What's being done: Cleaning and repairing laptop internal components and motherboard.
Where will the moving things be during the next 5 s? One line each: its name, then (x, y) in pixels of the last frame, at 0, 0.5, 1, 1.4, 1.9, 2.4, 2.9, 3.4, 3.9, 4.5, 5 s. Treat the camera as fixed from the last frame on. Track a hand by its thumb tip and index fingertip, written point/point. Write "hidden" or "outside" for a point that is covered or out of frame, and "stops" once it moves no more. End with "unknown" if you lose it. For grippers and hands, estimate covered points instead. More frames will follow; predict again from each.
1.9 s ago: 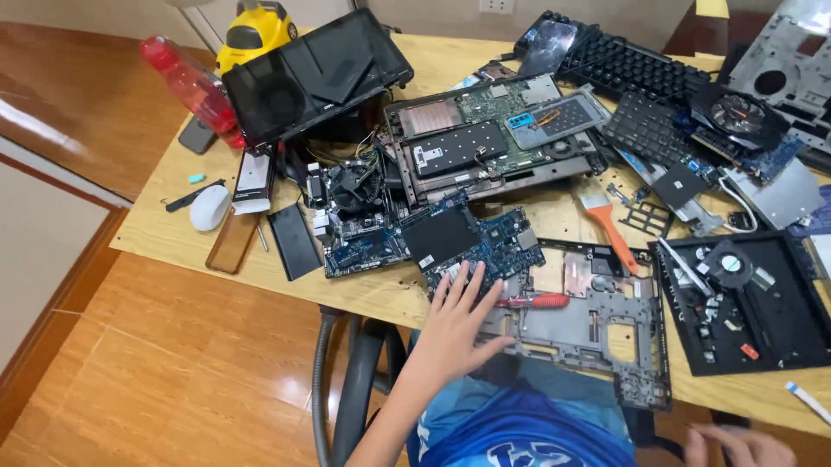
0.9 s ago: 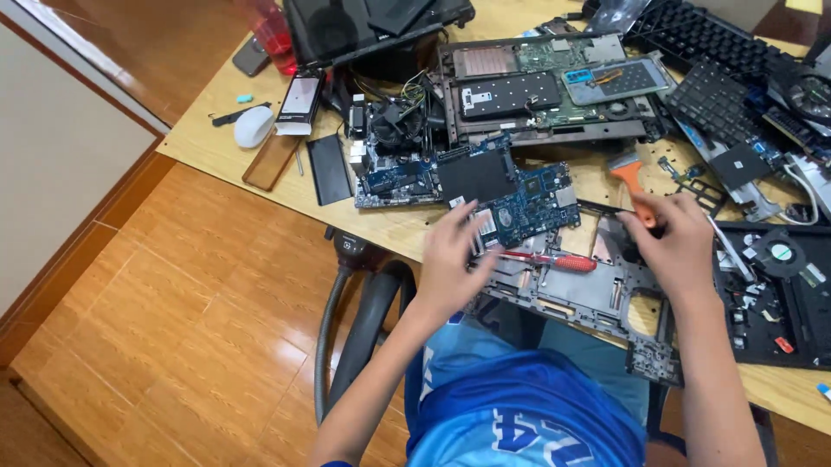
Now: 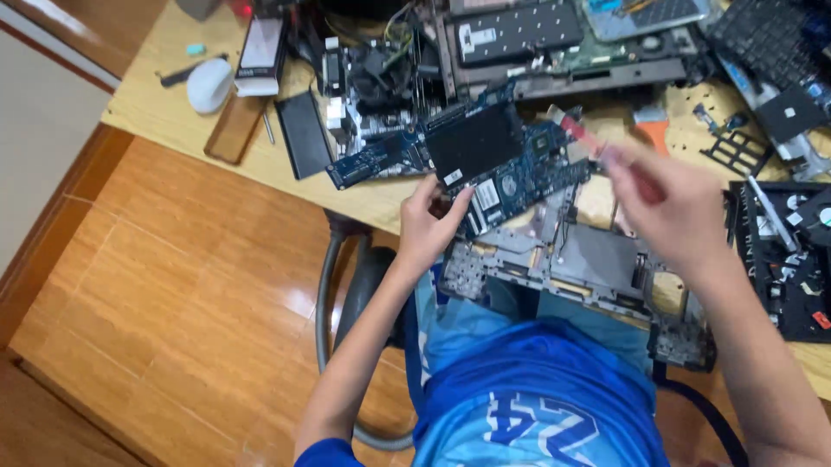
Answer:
blue laptop motherboard with black shield: (480, 153) (466, 123) (475, 141) (474, 142) (474, 145) (476, 149) (477, 153) (477, 152) (474, 152) (476, 154) (465, 149)
red-handled screwdriver: (606, 154) (623, 151) (591, 173) (592, 170) (588, 171) (589, 173) (591, 175) (594, 173) (586, 166) (588, 159) (576, 151)
left hand: (470, 192)/(459, 185) (455, 168)/(440, 145) (461, 181)/(446, 169) (461, 185)/(447, 176) (466, 192)/(446, 186) (466, 194)/(451, 190) (466, 196)/(454, 187) (467, 196)/(455, 190) (467, 196)/(455, 190) (470, 201)/(462, 192) (464, 194)/(455, 180)
right hand: (608, 176)/(609, 151) (618, 163)/(634, 142) (591, 182)/(595, 155) (590, 176)/(590, 153) (590, 179)/(592, 155) (589, 182)/(593, 160) (588, 185)/(595, 161) (590, 183)/(598, 157) (588, 182)/(618, 166) (593, 177)/(615, 157) (585, 174)/(604, 149)

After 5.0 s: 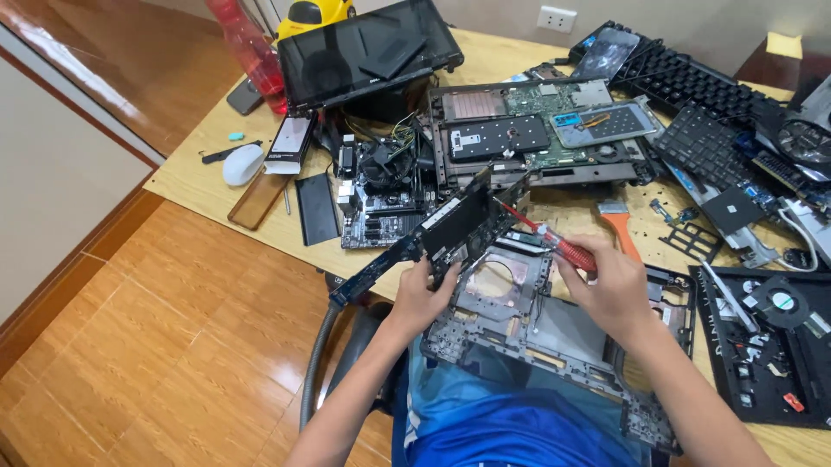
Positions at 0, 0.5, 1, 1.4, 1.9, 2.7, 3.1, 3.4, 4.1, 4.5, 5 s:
blue laptop motherboard with black shield: (458, 231) (465, 234) (466, 239) (466, 238) (465, 240) (466, 236) (464, 237) (466, 238) stops
red-handled screwdriver: (553, 240) (561, 238) (566, 241) (565, 238) (570, 231) (566, 238) (565, 239) (570, 238) (568, 244) (580, 231) (570, 241)
left hand: (456, 269)/(449, 257) (462, 274)/(453, 268) (464, 278)/(459, 264) (464, 278)/(455, 270) (464, 278)/(455, 276) (464, 278)/(456, 275) (463, 278)/(457, 270) (464, 280)/(458, 272) stops
right hand: (558, 259)/(573, 239) (567, 260)/(586, 239) (569, 260)/(582, 232) (575, 253)/(587, 224) (581, 245)/(593, 224) (577, 251)/(583, 235) (575, 254)/(584, 233) (574, 254)/(588, 225) (576, 260)/(591, 239) (589, 246)/(603, 223) (578, 256)/(586, 234)

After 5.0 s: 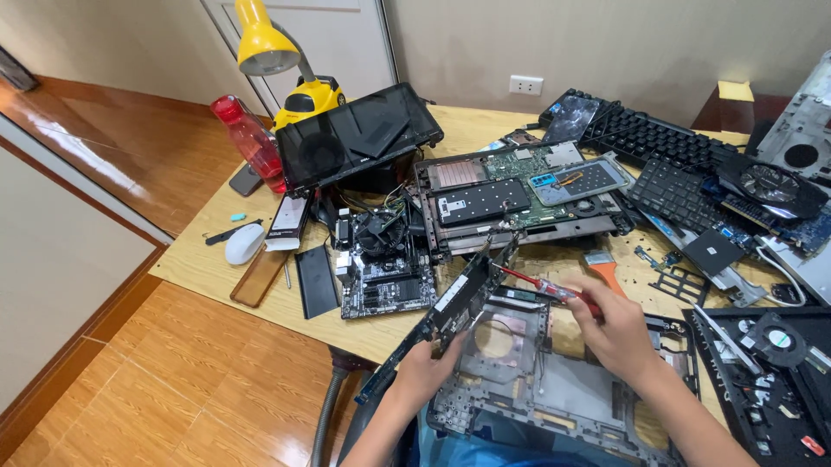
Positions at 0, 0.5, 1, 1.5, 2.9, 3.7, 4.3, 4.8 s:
red-handled screwdriver: (556, 291) (554, 289) (560, 293) (560, 293) (554, 301) (572, 290) (574, 281) (573, 278)
right hand: (565, 305)/(570, 283) (568, 302)/(571, 281) (569, 305)/(573, 283) (562, 305)/(571, 280) (561, 307)/(566, 295) (577, 291)/(585, 289) (581, 284)/(588, 280) (582, 282)/(588, 279)

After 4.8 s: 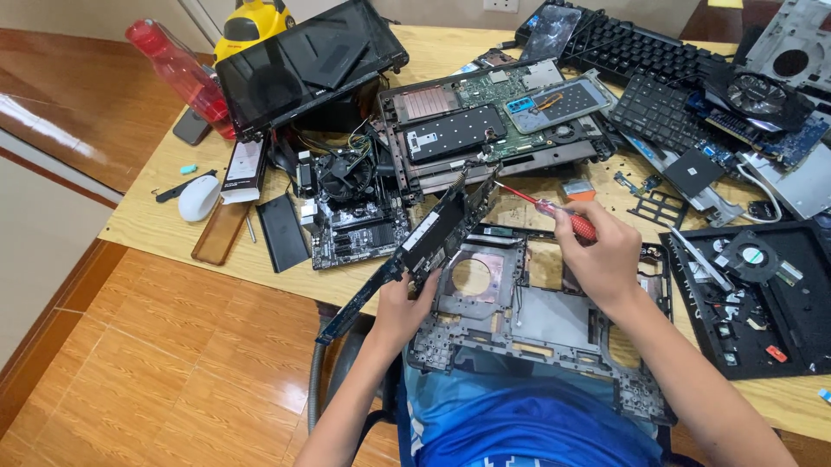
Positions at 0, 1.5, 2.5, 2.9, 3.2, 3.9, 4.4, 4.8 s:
blue laptop motherboard with black shield: (436, 235) (432, 234) (417, 232) (421, 232) (427, 229) (431, 232) stops
red-handled screwdriver: (551, 210) (541, 203) (536, 201) (538, 199) (542, 198) stops
left hand: (436, 275)/(430, 264) (433, 275)/(426, 267) (424, 274)/(414, 274) (425, 274)/(418, 271) (429, 272)/(422, 269) (432, 273)/(426, 265) stops
right hand: (559, 213)/(567, 209) (549, 217)/(560, 199) (541, 213)/(551, 196) (547, 213)/(556, 199) stops

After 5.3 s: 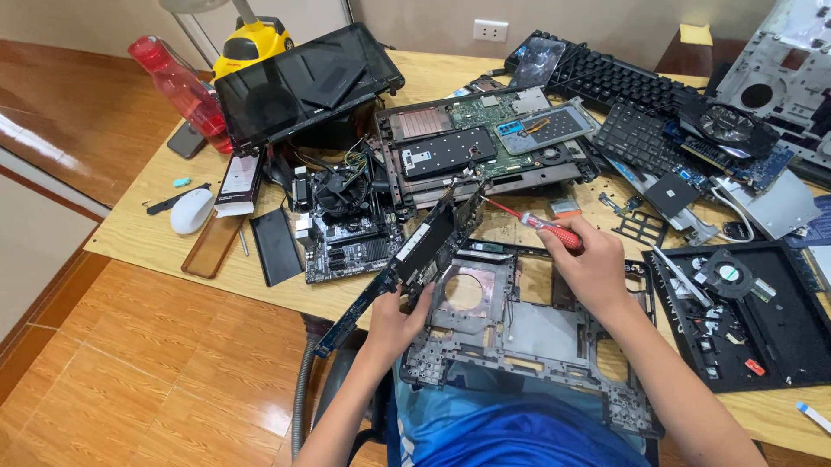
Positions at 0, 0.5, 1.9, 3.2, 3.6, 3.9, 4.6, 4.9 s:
red-handled screwdriver: (536, 224) (539, 229) (528, 241) stops
left hand: (430, 289)/(422, 280) (431, 286)/(423, 276) (429, 284)/(418, 274) (429, 285)/(421, 282) (429, 287)/(422, 282) (430, 286)/(422, 280) (426, 280)/(413, 262) (426, 281)/(413, 272)
right hand: (543, 234)/(552, 224) (549, 228)/(550, 233) (532, 249)/(542, 236) (533, 244)/(537, 230) (529, 249)/(541, 241) (532, 248)/(543, 237) (530, 251)/(538, 228) (532, 245)/(544, 237)

